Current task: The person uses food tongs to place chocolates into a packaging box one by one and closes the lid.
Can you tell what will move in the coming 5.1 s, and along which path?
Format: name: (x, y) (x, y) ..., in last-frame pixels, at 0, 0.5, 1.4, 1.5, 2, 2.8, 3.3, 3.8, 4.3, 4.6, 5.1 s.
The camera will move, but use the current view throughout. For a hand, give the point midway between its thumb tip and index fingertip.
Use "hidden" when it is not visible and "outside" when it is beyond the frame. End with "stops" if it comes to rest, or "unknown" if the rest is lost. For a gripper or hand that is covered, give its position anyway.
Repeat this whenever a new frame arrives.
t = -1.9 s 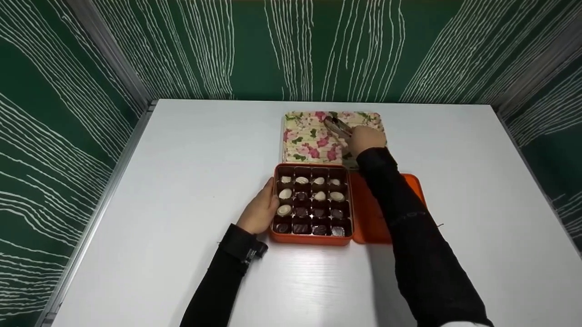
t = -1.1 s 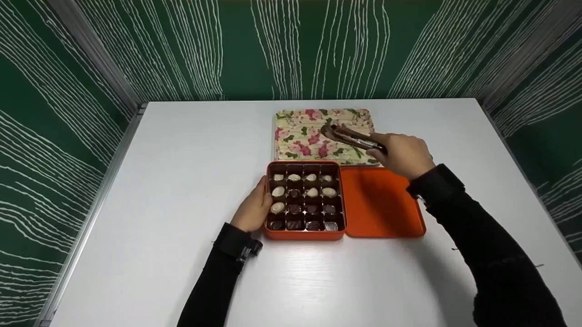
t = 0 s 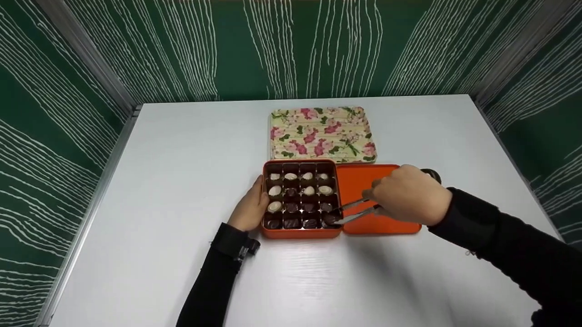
metal food tongs with black handle: (371, 203) (345, 208) (353, 200) (355, 193) (372, 131) (369, 146) (370, 143) (372, 142) (377, 145) stops
right hand: (387, 207) (365, 194) (376, 197) (377, 197) (386, 137) (384, 145) (382, 141) (385, 140) (413, 140) (415, 161) (419, 192)

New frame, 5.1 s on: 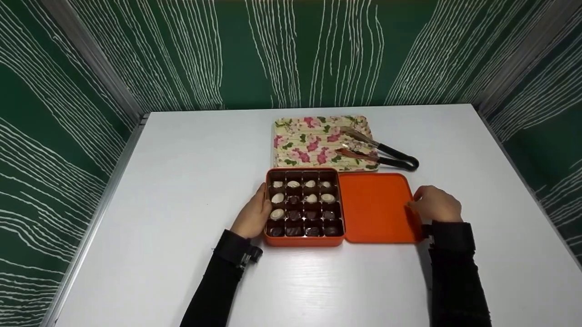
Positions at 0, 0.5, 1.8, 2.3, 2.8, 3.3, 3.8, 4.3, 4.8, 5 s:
orange square box lid: (381, 208) (381, 208) (366, 170) (333, 176) (320, 183) (313, 172) (314, 180) (308, 189) (307, 194) (307, 195)
left hand: (278, 188) (278, 188) (279, 187) (285, 179) (288, 182) (281, 178) (275, 175) (279, 177) (282, 185) (282, 186)
right hand: (421, 201) (427, 204) (420, 166) (385, 162) (371, 167) (368, 168) (370, 166) (356, 172) (350, 178) (350, 178)

